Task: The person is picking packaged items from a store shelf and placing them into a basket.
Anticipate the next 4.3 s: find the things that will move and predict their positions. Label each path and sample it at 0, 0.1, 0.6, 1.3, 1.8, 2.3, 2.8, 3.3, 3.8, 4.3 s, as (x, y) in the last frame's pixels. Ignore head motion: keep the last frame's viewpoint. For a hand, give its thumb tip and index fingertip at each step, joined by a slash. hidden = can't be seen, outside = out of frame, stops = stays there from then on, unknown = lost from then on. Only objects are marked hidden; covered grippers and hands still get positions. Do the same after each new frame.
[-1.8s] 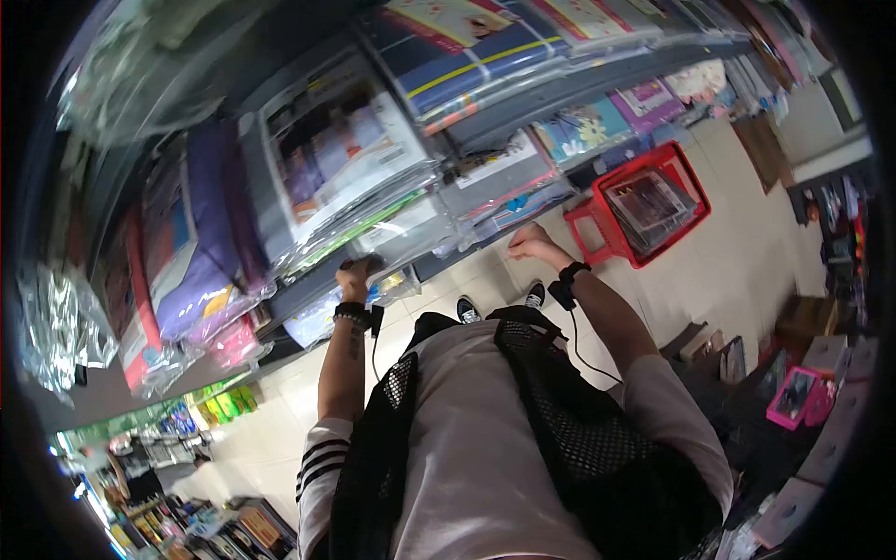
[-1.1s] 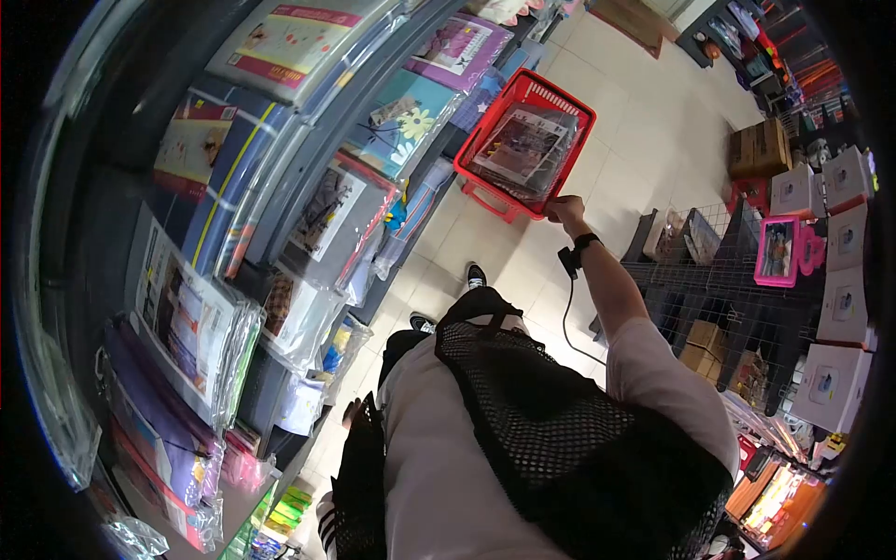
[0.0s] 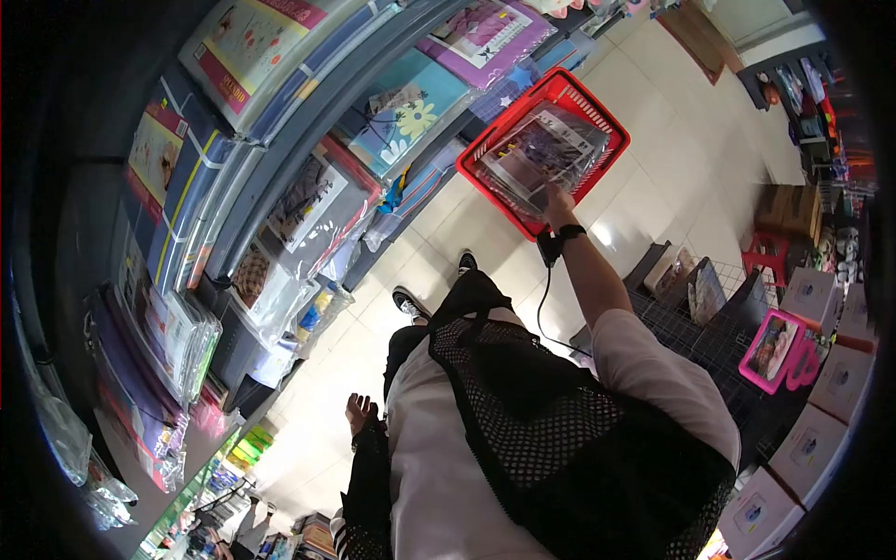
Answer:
gray packaged bedding with dark bed picture: (542, 157) (543, 155) (540, 159) (556, 136) (413, 304) (315, 432) (262, 457) (261, 467) (267, 453) (227, 420)
left hand: (352, 392)/(355, 390) (354, 394)/(358, 392) (350, 396)/(354, 391) (337, 365)/(343, 359) (328, 369)/(327, 357) (350, 425)/(318, 397) (313, 442)/(304, 436) (275, 468)/(278, 461) (287, 453)/(284, 438) (238, 415)/(234, 402)
right hand: (540, 184)/(552, 177) (547, 182)/(551, 185) (535, 180)/(535, 172) (619, 115)/(604, 115) (458, 294)/(443, 251) (322, 416)/(314, 412) (269, 438)/(245, 440) (302, 424)/(293, 401) (300, 403)/(282, 385) (256, 390)/(241, 365)

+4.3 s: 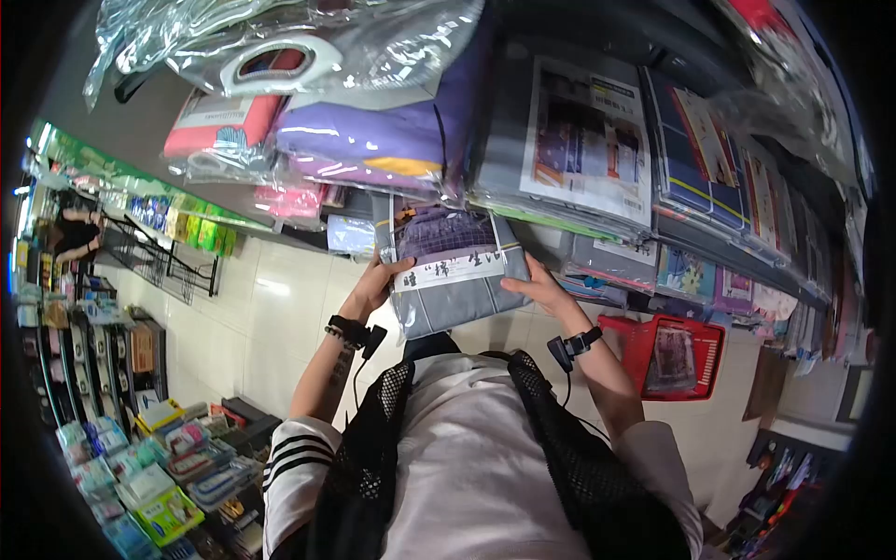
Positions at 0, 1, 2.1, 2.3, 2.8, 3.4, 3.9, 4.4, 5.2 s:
gray packaged bedding with dark bed picture: (451, 259) (422, 221) (435, 199) stops
light blue packaged bedding: (672, 357) (672, 357) (672, 357) (672, 357) (672, 357) (672, 357) (682, 361) (693, 372) (717, 379)
left hand: (411, 257)/(404, 239) (386, 220)/(380, 215) (489, 298)/(486, 300) (563, 317)/(558, 316) (668, 399)/(673, 395) (663, 385)/(676, 382) (676, 383)/(684, 381) (706, 373)/(706, 371) (711, 375)/(710, 365)
right hand: (504, 281)/(503, 247) (456, 228)/(475, 210) (568, 446)/(570, 445) (579, 452)/(581, 451) (572, 471)/(572, 469) (610, 486)/(607, 485) (637, 477)/(636, 475) (704, 398)/(692, 396) (748, 404)/(744, 396)

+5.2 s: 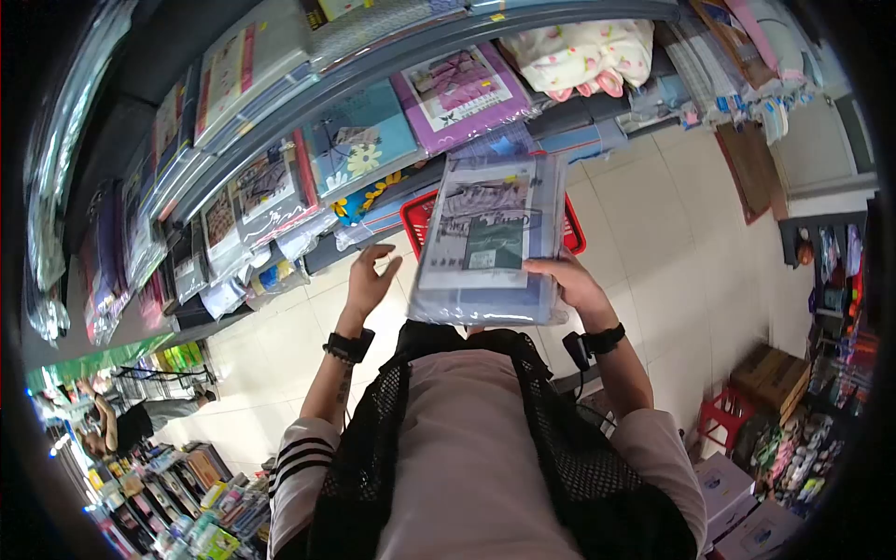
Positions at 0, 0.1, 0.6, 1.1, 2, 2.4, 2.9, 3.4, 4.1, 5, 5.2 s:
light blue packaged bedding: (490, 238) (489, 230) (389, 340) (270, 384) (288, 381) (211, 311) (211, 272) (213, 255) (223, 253) (219, 246) (219, 246)
left hand: (399, 257)/(392, 244) (403, 278)/(394, 261) (389, 354)/(380, 334) (269, 417)/(263, 413) (255, 416)/(263, 401) (197, 367)/(193, 346) (191, 317)/(191, 306) (183, 275)/(177, 267) (204, 273)/(194, 260) (207, 277)/(217, 277) (206, 275)/(212, 271)
right hand: (530, 259)/(523, 246) (519, 269)/(516, 248) (411, 332)/(394, 329) (278, 408)/(265, 397) (280, 381)/(276, 365) (216, 327)/(210, 303) (210, 273)/(208, 256) (216, 243)/(222, 226) (230, 245)/(229, 225) (305, 295)/(311, 285) (334, 309)/(341, 303)

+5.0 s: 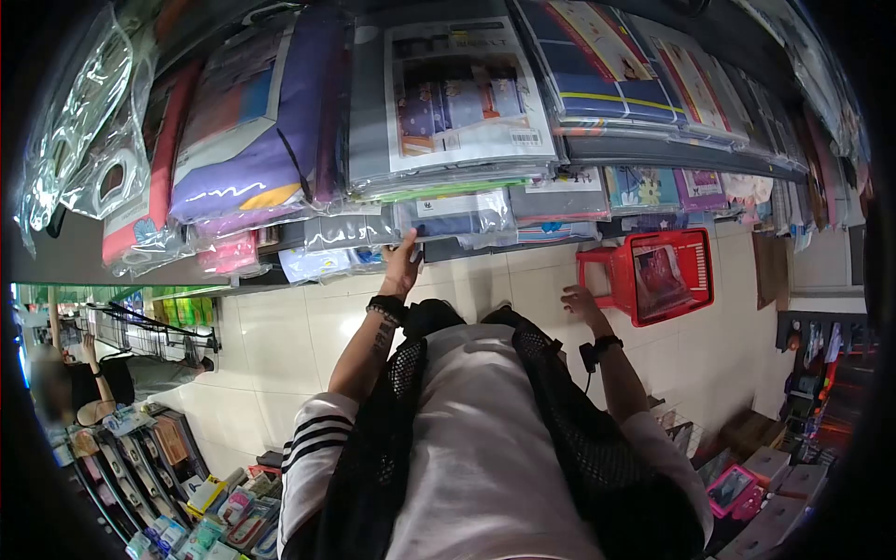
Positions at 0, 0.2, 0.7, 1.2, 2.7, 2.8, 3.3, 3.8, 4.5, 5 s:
thin pink packaged fabric: (661, 277) (661, 277) (661, 277) (661, 277) (661, 277) (661, 277) (661, 277) (661, 277) (661, 277) (692, 273)
left hand: (418, 233)/(399, 236) (408, 229)/(397, 226) (416, 256)/(411, 249) (363, 353)/(365, 361) (479, 311)/(476, 312) (508, 307)/(503, 306) (627, 303)/(623, 292) (657, 316)/(659, 311) (661, 307)/(662, 305) (719, 270)/(716, 269)
right hand: (556, 295)/(556, 286) (569, 315)/(570, 311) (575, 327)/(577, 320) (563, 343)/(564, 338) (619, 389)/(618, 386) (626, 390)/(626, 386) (617, 404)/(616, 401) (588, 436)/(586, 434) (606, 425)/(604, 423) (623, 413)/(621, 410)

